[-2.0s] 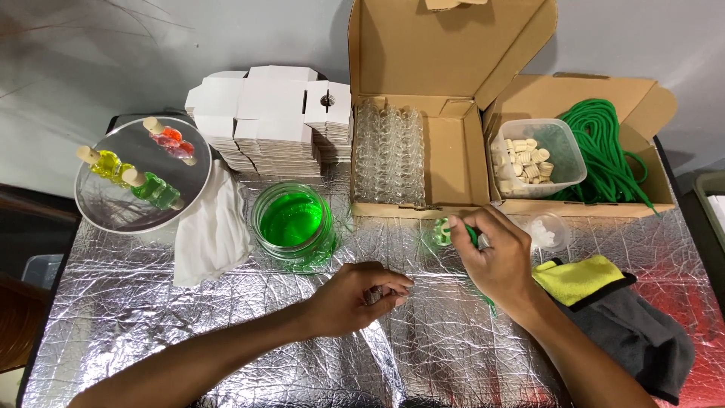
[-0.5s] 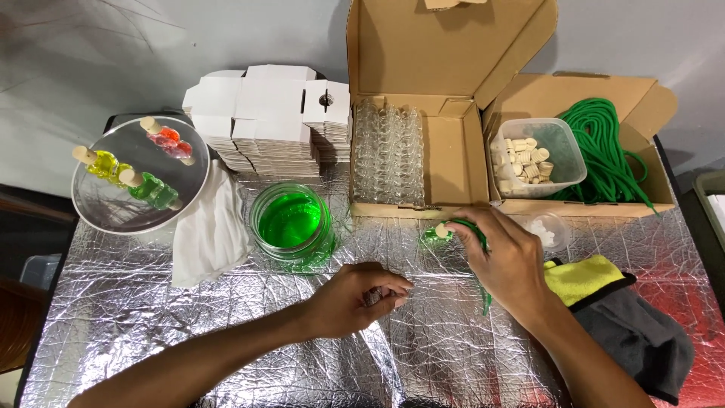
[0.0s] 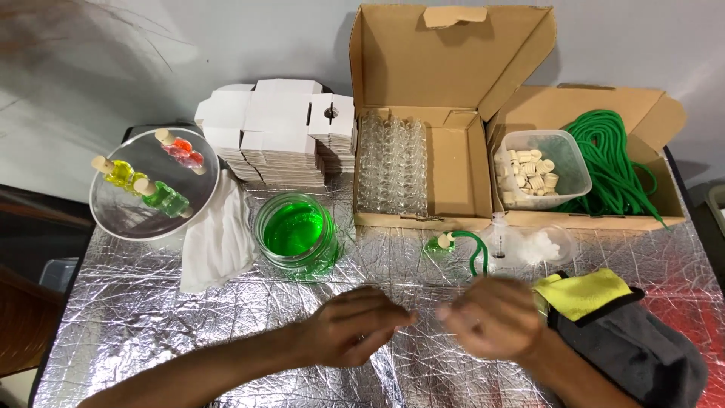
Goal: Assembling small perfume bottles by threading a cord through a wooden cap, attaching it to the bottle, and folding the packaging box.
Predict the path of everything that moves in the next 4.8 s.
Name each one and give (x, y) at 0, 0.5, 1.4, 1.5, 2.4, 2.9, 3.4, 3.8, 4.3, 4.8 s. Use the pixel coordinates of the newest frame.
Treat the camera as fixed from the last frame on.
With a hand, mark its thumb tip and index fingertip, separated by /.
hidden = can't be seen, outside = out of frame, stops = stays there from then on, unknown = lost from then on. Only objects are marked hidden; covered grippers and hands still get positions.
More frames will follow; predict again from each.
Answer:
small white and brown folding cardboard box: (278, 113) (278, 113) (296, 96) (272, 80) (387, 321) (414, 322) (408, 311) (398, 316) (396, 322) (400, 328)
left hand: (394, 323)/(409, 322) (333, 191)/(344, 187) (310, 127)/(326, 86) (290, 113)/(305, 81) (354, 284)/(399, 247) (388, 294)/(398, 270) (373, 293)/(377, 278) (378, 295)/(379, 277) (377, 293)/(374, 281) (380, 291)/(386, 273)
right hand: (448, 303)/(456, 315) (400, 354)/(427, 360) (398, 350)/(433, 361) (398, 348)/(433, 360) (494, 334)/(467, 271) (425, 290)/(434, 275) (426, 292)/(435, 279) (423, 290)/(416, 271) (429, 292)/(425, 284) (430, 290)/(415, 273)

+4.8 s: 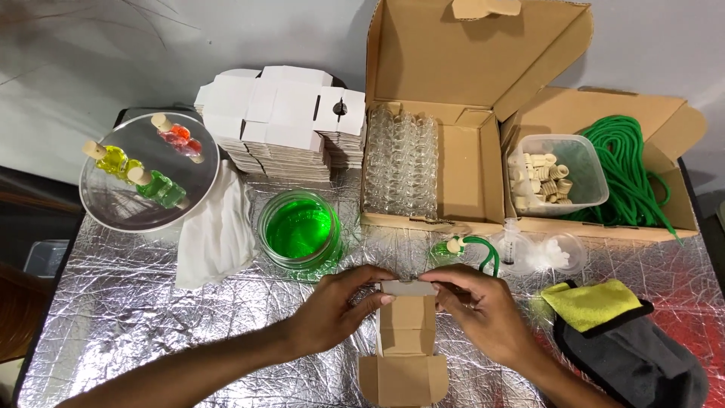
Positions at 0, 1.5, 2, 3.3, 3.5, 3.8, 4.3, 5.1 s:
small white and brown folding cardboard box: (406, 334) (408, 346) (408, 347) (411, 300) (412, 282) (417, 265) (411, 270) (404, 270)
left hand: (388, 297)/(394, 278) (390, 311)/(394, 289) (397, 311)/(398, 295) (402, 346)/(398, 265) (403, 361)/(397, 285) (409, 347)/(388, 279) (391, 327)/(388, 259) (392, 321)/(388, 251)
right hand: (437, 296)/(422, 277) (421, 314)/(415, 295) (413, 315)/(409, 297) (465, 288)/(472, 277) (453, 288)/(462, 291) (438, 297)/(441, 306) (438, 310)/(446, 302) (418, 325)/(425, 252)

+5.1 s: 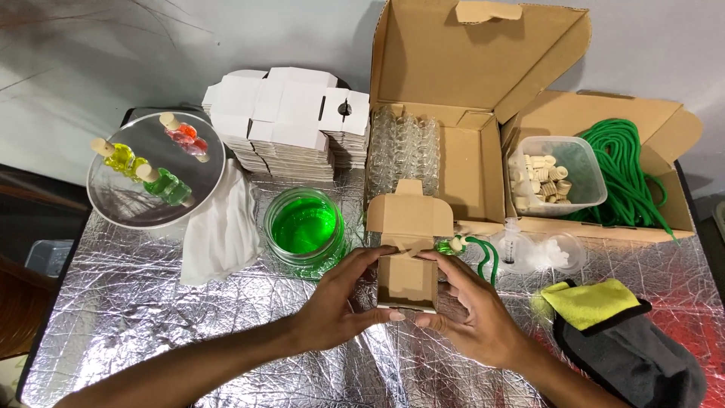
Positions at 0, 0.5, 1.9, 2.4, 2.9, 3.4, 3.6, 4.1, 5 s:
small white and brown folding cardboard box: (408, 266) (409, 267) (409, 276) (431, 317) (434, 314) (414, 310) (417, 304) (415, 296) (404, 249)
left hand: (397, 315)/(393, 248) (398, 315)/(392, 243) (389, 312)/(375, 247) (375, 330)/(398, 321) (394, 333)/(410, 339) (390, 338)/(402, 309) (389, 335)/(386, 309) (398, 335)/(412, 292) (383, 288)/(395, 246)
right hand: (421, 319)/(428, 249) (422, 316)/(424, 251) (426, 317)/(450, 269) (452, 305)/(439, 296) (446, 297)/(448, 304) (438, 296)/(437, 265) (438, 292)/(438, 257) (438, 313)/(436, 244) (463, 270)/(455, 242)

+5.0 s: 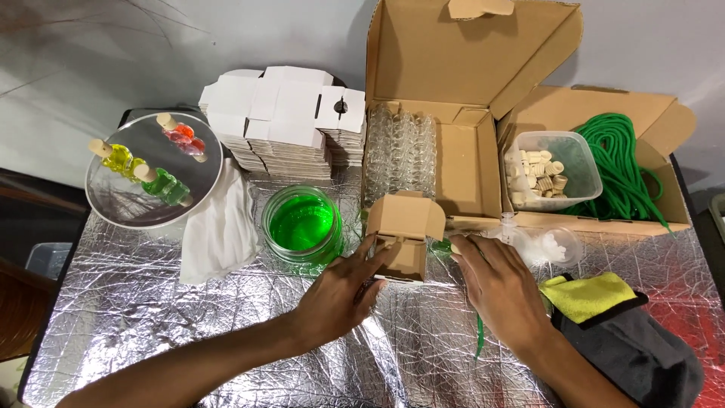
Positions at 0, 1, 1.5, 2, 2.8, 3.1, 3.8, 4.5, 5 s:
small green perfume bottle with wooden cap and green cord: (445, 247) (415, 284) (392, 288) (393, 298) (395, 307) (395, 309) (397, 287) (396, 266) (395, 271)
left hand: (382, 283)/(393, 242) (400, 319)/(392, 269) (373, 293)/(390, 267) (382, 299)/(393, 275) (368, 300)/(396, 286) (369, 302)/(396, 287) (388, 300)/(393, 266) (391, 290)/(386, 247) (389, 293)/(396, 274)
right hand: (461, 265)/(453, 238) (438, 294)/(431, 266) (430, 301)/(419, 280) (443, 300)/(425, 287) (430, 309)/(419, 303) (424, 311)/(417, 307) (412, 310)/(414, 279) (414, 275)/(416, 246) (420, 280)/(401, 254)

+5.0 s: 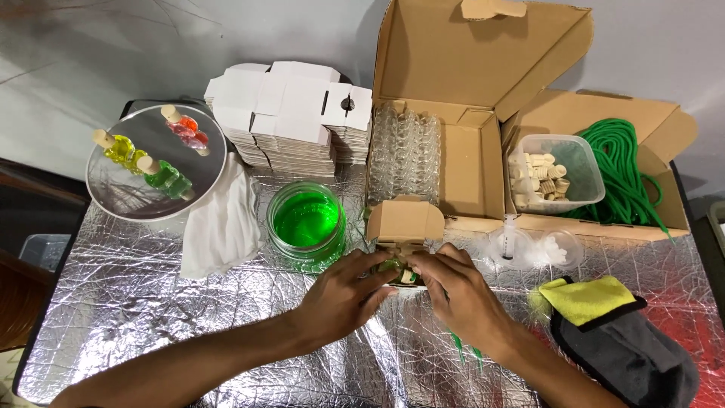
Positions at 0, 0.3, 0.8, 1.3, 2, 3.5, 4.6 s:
left hand: (392, 293)/(399, 274) (381, 292)/(400, 271) (381, 290)/(400, 269) (384, 290)/(399, 268) (395, 304)/(406, 289) (400, 310)/(409, 279) (398, 300)/(386, 268)
right hand: (423, 281)/(404, 254) (430, 274)/(416, 249) (433, 273)/(431, 253) (440, 276)/(422, 258) (459, 288)/(446, 276) (422, 294)/(416, 268) (403, 313)/(406, 273)

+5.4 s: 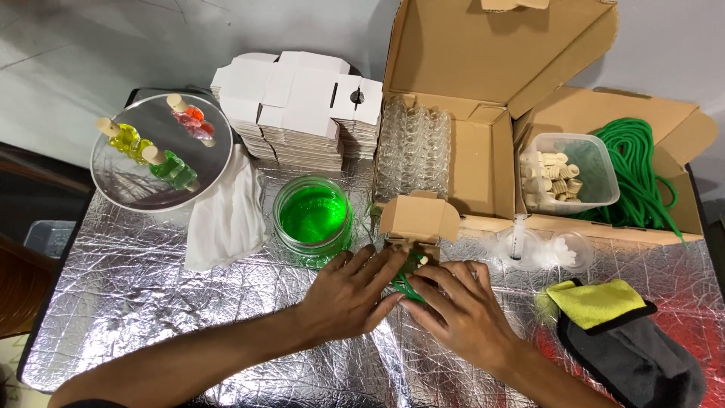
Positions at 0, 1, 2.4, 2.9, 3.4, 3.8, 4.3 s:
left hand: (403, 295)/(405, 252) (395, 287)/(403, 260) (389, 284)/(405, 267) (388, 285)/(410, 267) (382, 292)/(414, 271) (399, 296)/(417, 265) (395, 292)/(416, 267)
right hand: (405, 304)/(409, 279) (436, 290)/(420, 271) (423, 294)/(421, 274) (432, 299)/(427, 272) (433, 299)/(424, 275) (434, 295)/(428, 278) (433, 293)/(428, 277)

